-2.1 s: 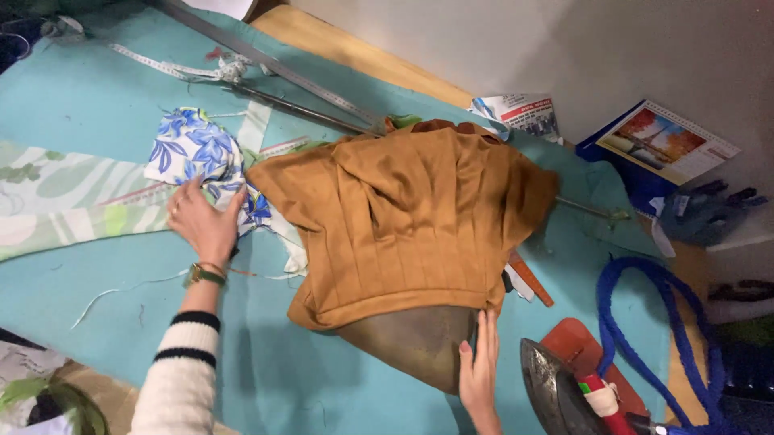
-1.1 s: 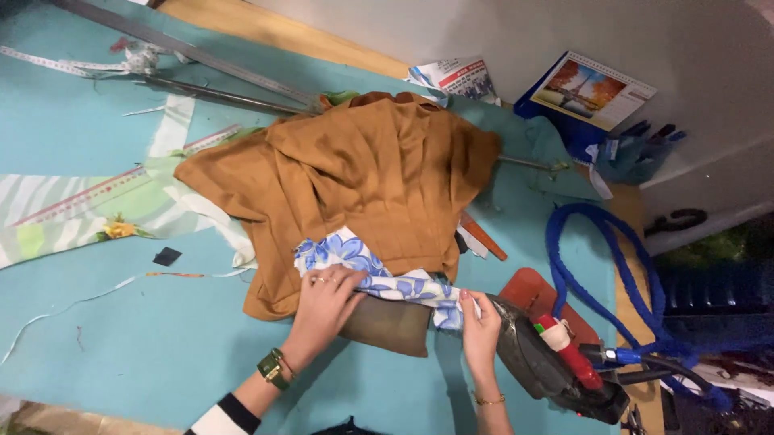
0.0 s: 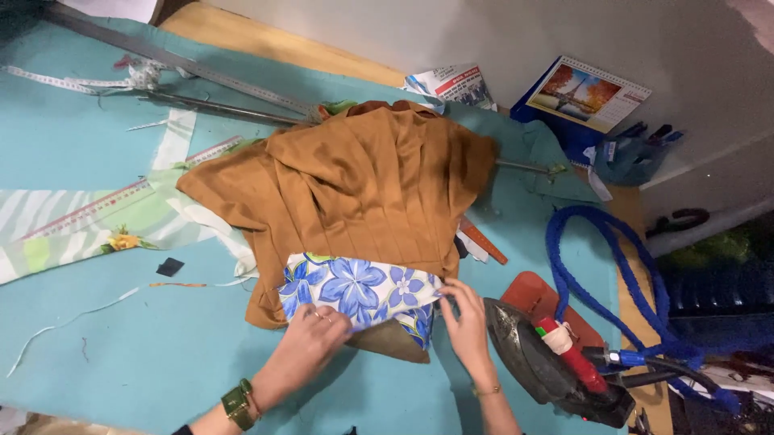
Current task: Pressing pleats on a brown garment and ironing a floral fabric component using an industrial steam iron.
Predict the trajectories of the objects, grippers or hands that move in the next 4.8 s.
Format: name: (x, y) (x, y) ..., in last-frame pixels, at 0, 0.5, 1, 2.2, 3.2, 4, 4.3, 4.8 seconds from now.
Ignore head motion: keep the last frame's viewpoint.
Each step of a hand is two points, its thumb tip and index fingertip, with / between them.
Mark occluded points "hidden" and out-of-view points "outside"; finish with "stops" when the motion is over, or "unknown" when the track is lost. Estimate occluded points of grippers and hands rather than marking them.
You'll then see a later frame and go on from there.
blue and white floral cloth: (360, 294) (436, 193) (386, 270) (369, 273) stops
steam iron with red handle and blue hose: (550, 359) (550, 359) (550, 359) (457, 298) (419, 274) (388, 276) (395, 275) (398, 274)
left hand: (346, 330)/(344, 329) (365, 202)/(363, 205) (382, 330)/(373, 308) (358, 315)/(325, 265) (350, 318)/(304, 271) (332, 296)/(290, 256) (327, 297)/(286, 259) (328, 300)/(284, 262)
right hand: (442, 299)/(439, 293) (521, 225)/(511, 218) (426, 296)/(423, 272) (453, 291)/(465, 283) (408, 288)/(433, 265) (372, 294)/(399, 269) (384, 288)/(411, 268) (386, 294)/(415, 267)

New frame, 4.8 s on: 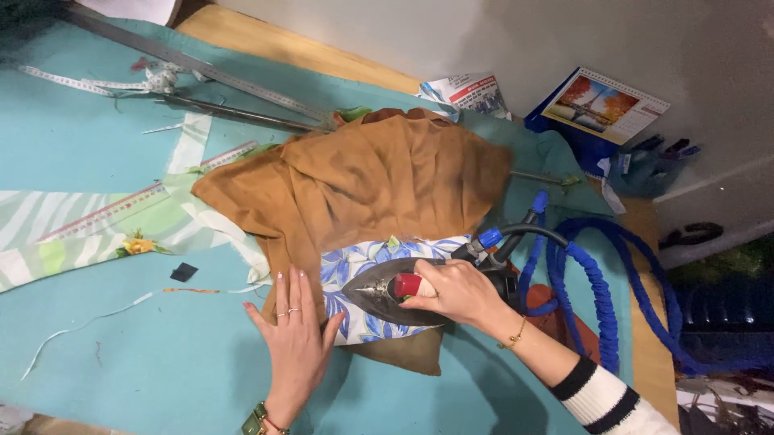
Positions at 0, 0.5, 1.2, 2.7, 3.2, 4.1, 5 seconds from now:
blue and white floral cloth: (387, 288) (387, 288) (387, 288) (139, 173) (100, 194) stops
brown pleated garment: (357, 208) (357, 208) (357, 208) (357, 208) (357, 208) (357, 208) (339, 239)
steam iron with red handle and blue hose: (417, 290) (415, 295) (405, 291) (564, 365) stops
left hand: (344, 312)/(302, 273) (369, 354)/(333, 310) (370, 361)/(362, 328) (60, 146)/(99, 123) (410, 318)/(409, 271) (436, 276)/(448, 267) (291, 208)/(308, 183)
right hand: (403, 307)/(432, 280) (419, 296)/(422, 259) (404, 280)/(423, 261) (559, 345)/(574, 334) (406, 309)/(414, 266) (653, 318)/(669, 286) (306, 275)/(315, 260)

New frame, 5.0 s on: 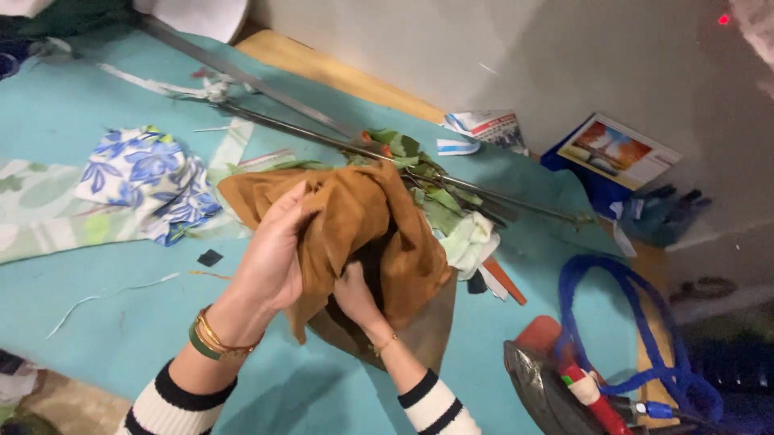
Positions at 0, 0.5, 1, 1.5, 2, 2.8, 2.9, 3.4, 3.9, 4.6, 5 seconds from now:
brown pleated garment: (357, 242) (389, 265) (373, 280) (380, 272) (401, 104) (387, 218) stops
left hand: (326, 194)/(343, 175) (254, 218)/(285, 194) (326, 259)/(323, 245) (326, 182)/(326, 171) (351, 172)/(356, 172) (333, 317)/(345, 293) (355, 322)/(352, 295) (398, 330)/(397, 283) (402, 333)/(404, 291) (417, 334)/(419, 291) (420, 337)/(425, 291)
right hand: (322, 272)/(331, 260) (549, 284)/(528, 283) (484, 310)/(482, 311) (502, 237)/(499, 235) (509, 210)/(508, 205) (461, 317)/(464, 312) (457, 318)/(460, 303) (446, 301)/(455, 276) (421, 279)/(421, 282) (440, 286)/(437, 287) (440, 281)/(440, 290)

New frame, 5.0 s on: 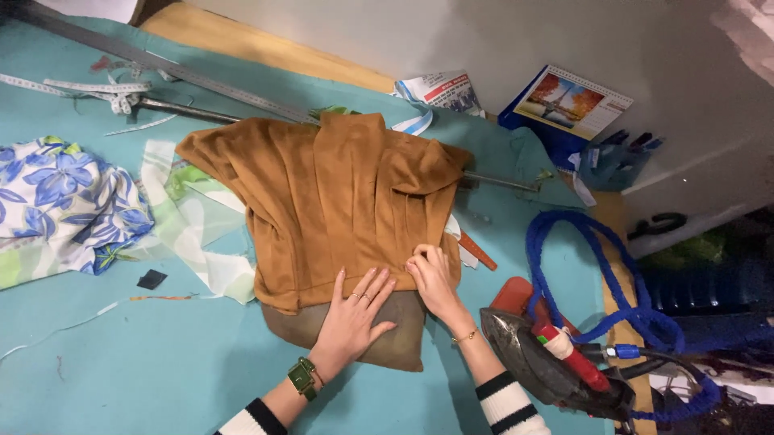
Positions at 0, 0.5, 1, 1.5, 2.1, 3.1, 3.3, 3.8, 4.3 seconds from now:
left hand: (397, 325)/(395, 278) (399, 320)/(391, 274) (334, 329)/(319, 285) (332, 330)/(317, 293) (384, 311)/(391, 270) (344, 305)/(325, 266) (345, 309)/(324, 267) (242, 295)/(233, 267) (73, 233)/(61, 245)
right hand: (410, 264)/(412, 272) (415, 272)/(410, 273) (418, 306)/(431, 269) (385, 296)/(396, 261) (419, 315)/(427, 284) (392, 302)/(416, 267) (395, 305)/(427, 271) (377, 302)/(406, 270) (383, 321)/(413, 292)

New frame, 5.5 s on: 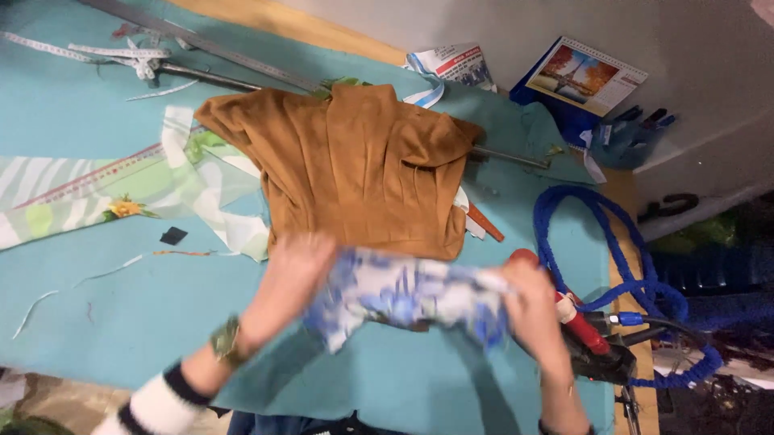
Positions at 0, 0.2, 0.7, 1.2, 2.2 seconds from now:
blue and white floral cloth: (405, 296) (442, 200) (391, 244) (393, 241) (385, 240)
steam iron with red handle and blue hose: (571, 326) (571, 326) (571, 326) (571, 326) (467, 291)
left hand: (331, 256)/(334, 255) (351, 186)/(354, 196) (382, 294)/(373, 279) (394, 291)/(387, 246) (385, 289)/(350, 246)
right hand: (505, 286)/(491, 275) (549, 219)/(537, 207) (449, 273)/(445, 246) (403, 282)/(419, 245) (471, 276)/(478, 256)

